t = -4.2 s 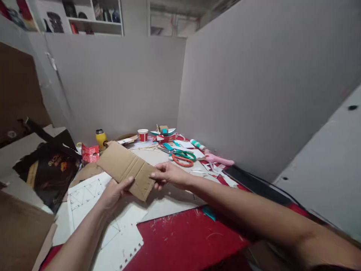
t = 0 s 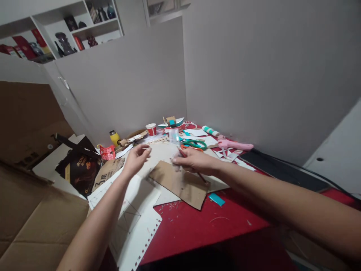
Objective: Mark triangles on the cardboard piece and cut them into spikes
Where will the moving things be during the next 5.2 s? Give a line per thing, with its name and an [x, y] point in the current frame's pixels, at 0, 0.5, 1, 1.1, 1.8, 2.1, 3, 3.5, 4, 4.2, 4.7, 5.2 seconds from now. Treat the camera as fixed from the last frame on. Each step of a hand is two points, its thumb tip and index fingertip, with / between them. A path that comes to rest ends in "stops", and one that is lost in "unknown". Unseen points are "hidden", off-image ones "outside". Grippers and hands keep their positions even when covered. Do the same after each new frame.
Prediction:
brown cardboard piece: [178, 184] [178, 184] [178, 184] [178, 184] [173, 190] [176, 195] stops
clear plastic ruler: [175, 146] [202, 159] [198, 166] [194, 169] [186, 167] [173, 166] [168, 186] [171, 187] [171, 184] [171, 185] [172, 188] [169, 185]
red and black pencil: [192, 165] [219, 171] [212, 178] [207, 177] [193, 159] [184, 162] [191, 163] [174, 153] stops
white paper with triangle diagrams: [131, 218] [124, 215] [113, 184] [113, 180] [111, 177] stops
left hand: [150, 153]/[148, 149] [120, 170]/[118, 167] [115, 151]/[113, 146] [119, 150]/[117, 144] [162, 178]/[159, 166] [151, 156]/[146, 147] [162, 164]/[157, 158] [162, 165]/[158, 164] [164, 165]/[160, 165] [163, 166]/[160, 166] [164, 167]/[161, 166] [163, 164]/[160, 164]
right hand: [170, 161]/[176, 164] [200, 175]/[208, 176] [195, 180]/[201, 182] [192, 183]/[198, 186] [176, 163]/[178, 161] [169, 164]/[170, 169] [176, 151]/[175, 159] [178, 134]/[170, 145] [170, 148]/[171, 149] stops

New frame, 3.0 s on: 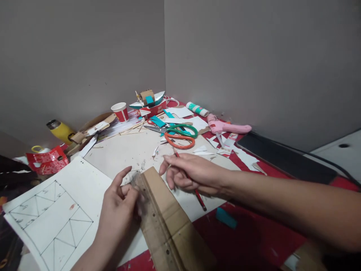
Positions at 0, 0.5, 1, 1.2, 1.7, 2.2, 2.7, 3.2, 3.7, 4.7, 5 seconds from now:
clear plastic ruler: [157, 226] [160, 223] [160, 216] [160, 216] [162, 221] [157, 218] [144, 172] [113, 143] [144, 178] [129, 175] [134, 180]
red and black pencil: [190, 181] [159, 164] [155, 155] [154, 155] [154, 155] [157, 156] [172, 160] [171, 153] [164, 169] [157, 160] [156, 159]
left hand: [141, 185]/[131, 168] [141, 182]/[134, 178] [145, 181]/[138, 178] [143, 182]/[137, 179] [145, 182]/[139, 179] [142, 179]/[137, 175] [111, 170]/[106, 160] [95, 166]/[89, 163] [141, 181]/[137, 194] [132, 172]/[129, 174] [135, 175]/[130, 172]
right hand: [161, 157]/[162, 174] [161, 126]/[152, 153] [150, 149]/[153, 152] [149, 151]/[151, 152] [149, 151]/[152, 152] [150, 147]/[151, 151] [154, 141]/[151, 147] [158, 136]/[151, 141] [142, 158]/[142, 166] [150, 145]/[149, 157] [146, 153]/[149, 158]

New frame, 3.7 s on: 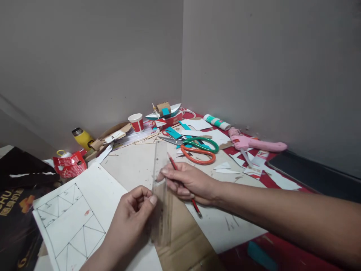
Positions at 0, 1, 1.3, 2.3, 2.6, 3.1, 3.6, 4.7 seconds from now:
clear plastic ruler: [162, 192] [144, 187] [149, 192] [165, 192] [166, 194] [166, 194] [163, 200] [146, 209]
red and black pencil: [184, 185] [175, 173] [174, 172] [177, 182] [177, 182] [177, 182] [177, 187] [175, 180]
left hand: [159, 195]/[154, 209] [147, 184]/[144, 185] [151, 187]/[145, 183] [148, 186]/[151, 188] [133, 176]/[134, 185] [140, 180]/[139, 187] [141, 182]/[136, 184] [147, 185]/[157, 193]
right hand: [160, 171]/[159, 179] [167, 157]/[166, 169] [164, 165]/[167, 170] [162, 176]/[162, 182] [162, 175]/[162, 181] [161, 174]/[164, 180] [162, 180]/[164, 184] [161, 170]/[164, 177]

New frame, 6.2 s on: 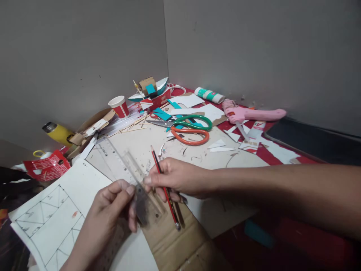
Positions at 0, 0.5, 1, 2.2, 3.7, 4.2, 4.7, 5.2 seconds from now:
clear plastic ruler: [125, 179] [128, 184] [130, 183] [133, 189] [132, 185] stops
red and black pencil: [165, 188] [162, 174] [162, 171] [162, 172] [162, 173] [162, 172] stops
left hand: [137, 186]/[136, 207] [138, 188]/[133, 200] [139, 191]/[133, 201] [138, 196]/[133, 204] [137, 190]/[134, 197] [136, 191]/[135, 197] [136, 190]/[132, 199] [139, 190]/[133, 198]
right hand: [144, 180]/[152, 193] [149, 158]/[150, 176] [148, 171]/[151, 177] [147, 164]/[150, 176] [146, 166]/[150, 178] [147, 164]/[150, 178] [149, 159]/[150, 175] [149, 161]/[151, 175]

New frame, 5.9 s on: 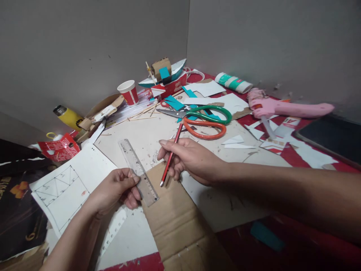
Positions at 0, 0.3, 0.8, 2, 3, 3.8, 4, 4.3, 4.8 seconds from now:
clear plastic ruler: [138, 172] [139, 172] [138, 171] [137, 173] [137, 173] [130, 166] [114, 151] [148, 170] [176, 205]
red and black pencil: [171, 154] [170, 156] [174, 167] [171, 158] [181, 181] [198, 156] [201, 142] [202, 124] [196, 118]
left hand: [145, 178]/[137, 185] [145, 178]/[137, 185] [145, 179]/[138, 186] [143, 179]/[137, 187] [145, 181]/[137, 188] [136, 175]/[132, 185] [124, 174]/[125, 185] [141, 190]/[147, 192] [156, 234]/[163, 213]
right hand: [160, 143]/[160, 158] [152, 152]/[160, 169] [161, 189]/[171, 195] [161, 165]/[156, 164] [157, 198]/[171, 202] [162, 166]/[171, 178] [171, 137]/[167, 147] [176, 117]/[172, 131] [177, 109]/[173, 124]

